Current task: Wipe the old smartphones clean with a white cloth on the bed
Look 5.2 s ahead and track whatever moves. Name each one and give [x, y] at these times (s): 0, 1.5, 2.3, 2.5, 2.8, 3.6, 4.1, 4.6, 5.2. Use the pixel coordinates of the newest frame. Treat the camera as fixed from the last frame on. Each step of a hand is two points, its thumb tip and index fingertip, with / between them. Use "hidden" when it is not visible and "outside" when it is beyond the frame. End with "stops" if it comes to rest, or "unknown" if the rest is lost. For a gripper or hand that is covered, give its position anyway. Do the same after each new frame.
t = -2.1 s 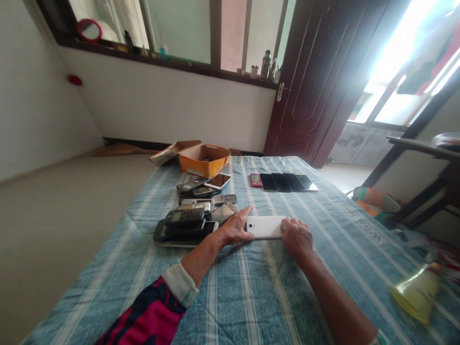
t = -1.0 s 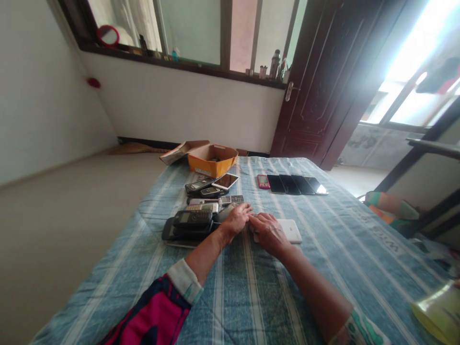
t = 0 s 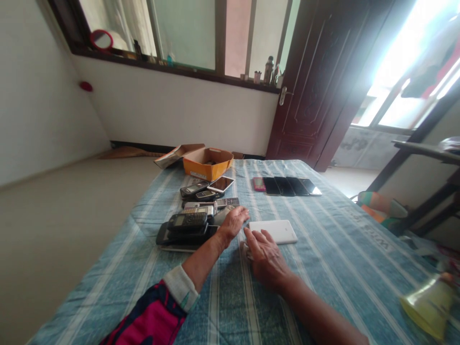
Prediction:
small white cloth: [247, 250] [289, 232] [258, 233] [274, 229] [256, 234] [254, 231] [281, 223] [270, 224] [259, 226]
left hand: [249, 209]/[251, 209] [261, 247]/[260, 216] [258, 246]/[260, 217] [259, 248]/[261, 218] [259, 248]/[260, 217] [259, 248]/[258, 211] [260, 249]/[259, 215] stops
right hand: [255, 251]/[243, 226] [293, 233]/[288, 222] [269, 239]/[257, 229] [279, 232]/[270, 223] [266, 240]/[254, 229] [256, 229]/[250, 222] [286, 223]/[278, 220] [274, 226]/[269, 224] [264, 230]/[258, 228]

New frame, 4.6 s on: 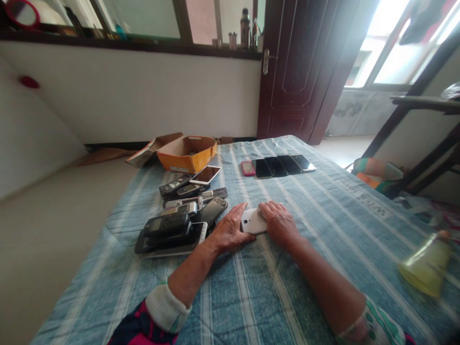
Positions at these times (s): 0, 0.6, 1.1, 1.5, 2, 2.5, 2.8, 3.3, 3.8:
small white cloth: [261, 212] [249, 215] [261, 207] [268, 203] [269, 201] [273, 199] [275, 200] [275, 201] [279, 204]
right hand: [265, 213]/[259, 211] [255, 219]/[249, 218] [267, 210]/[260, 208] [274, 205]/[270, 204] [275, 203]/[269, 202] [275, 199]/[276, 200] [278, 200]/[279, 204] [278, 201]/[278, 205] [282, 207]/[279, 208]

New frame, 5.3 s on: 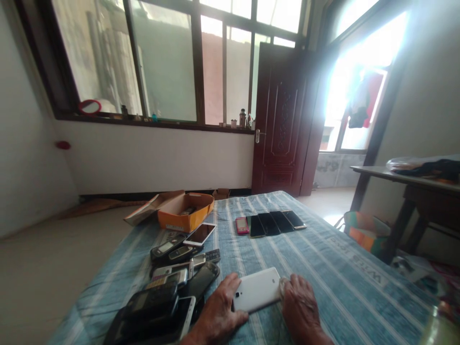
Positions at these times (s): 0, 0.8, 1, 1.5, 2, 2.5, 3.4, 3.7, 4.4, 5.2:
small white cloth: [282, 287] [263, 261] [255, 265] [234, 274] hidden hidden hidden [246, 272] [242, 271] [269, 265]
left hand: [240, 321]/[243, 281] [237, 325]/[241, 283] [237, 323]/[241, 276] [235, 320]/[229, 266] [239, 316]/[226, 267] [236, 326]/[232, 270] [235, 325]/[233, 270] [235, 326]/[234, 272] [233, 317]/[236, 270] [233, 321]/[235, 274]
right hand: [292, 287]/[282, 286] [268, 261]/[263, 266] [260, 265]/[255, 272] [236, 277]/[231, 281] [225, 282]/[218, 275] [236, 275]/[233, 282] [235, 279]/[234, 284] [251, 272]/[250, 279] [246, 274]/[245, 279] [276, 264]/[273, 272]

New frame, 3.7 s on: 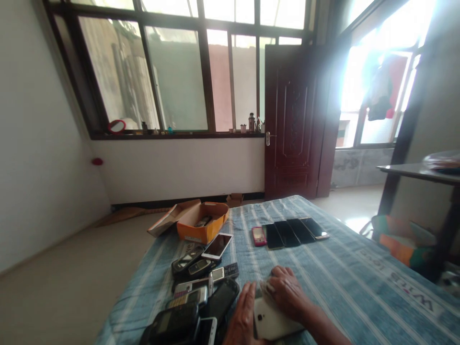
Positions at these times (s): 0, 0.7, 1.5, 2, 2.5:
small white cloth: [267, 287] [263, 286] [291, 280] stops
left hand: outside/[255, 285] [257, 335]/[256, 284] [257, 341]/[256, 288] [256, 342]/[257, 291] [254, 339]/[258, 295]
right hand: [273, 287]/[271, 295] [267, 289]/[266, 295] [299, 279]/[295, 287] [298, 278]/[294, 287] [299, 280]/[292, 283]

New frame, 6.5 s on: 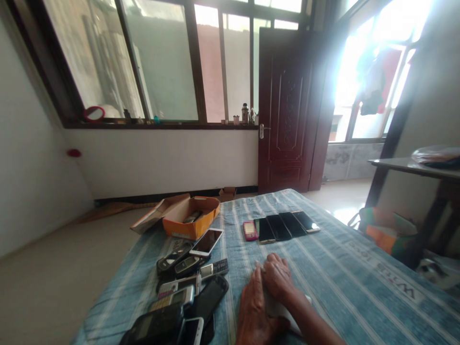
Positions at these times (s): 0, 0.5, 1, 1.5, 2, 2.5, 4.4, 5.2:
small white cloth: [259, 266] [292, 285] [263, 268] [289, 283] [284, 278] [266, 273] hidden hidden
right hand: [265, 268]/[264, 279] [299, 286]/[295, 292] [268, 269]/[266, 280] [299, 285]/[292, 292] [294, 282]/[289, 291] [266, 281]/[265, 280] [268, 277]/[263, 277] [309, 294]/[304, 302]

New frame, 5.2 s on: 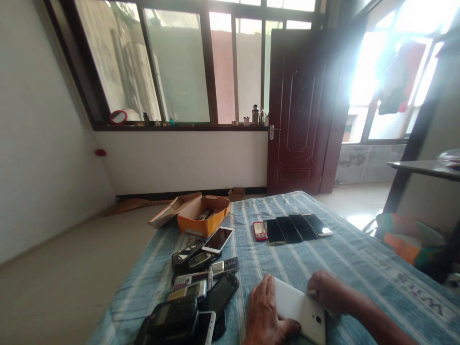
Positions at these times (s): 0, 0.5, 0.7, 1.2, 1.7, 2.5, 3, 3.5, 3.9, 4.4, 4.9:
white smartphone: [295, 307] [296, 307] [293, 306] [284, 298] [283, 297] [283, 296] [283, 297] stops
small white cloth: hidden [318, 297] hidden hidden hidden hidden hidden hidden hidden [306, 289] [313, 281]
left hand: [295, 332]/[270, 278] [294, 331]/[271, 279] [294, 331]/[272, 282] [288, 320]/[266, 281] [281, 321]/[265, 281] [281, 320]/[266, 280] [282, 322]/[267, 281] [284, 320]/[269, 282] [284, 320]/[271, 285] [285, 320]/[271, 285] [283, 328]/[270, 284]
right hand: [320, 297]/[314, 304] [326, 298]/[319, 304] [321, 294]/[314, 298] [297, 267]/[292, 270] [307, 281]/[301, 285] [305, 276]/[301, 278] [308, 282]/[301, 285] [310, 285]/[304, 288] [298, 266]/[292, 267] [313, 289]/[308, 297] [311, 281]/[310, 292]

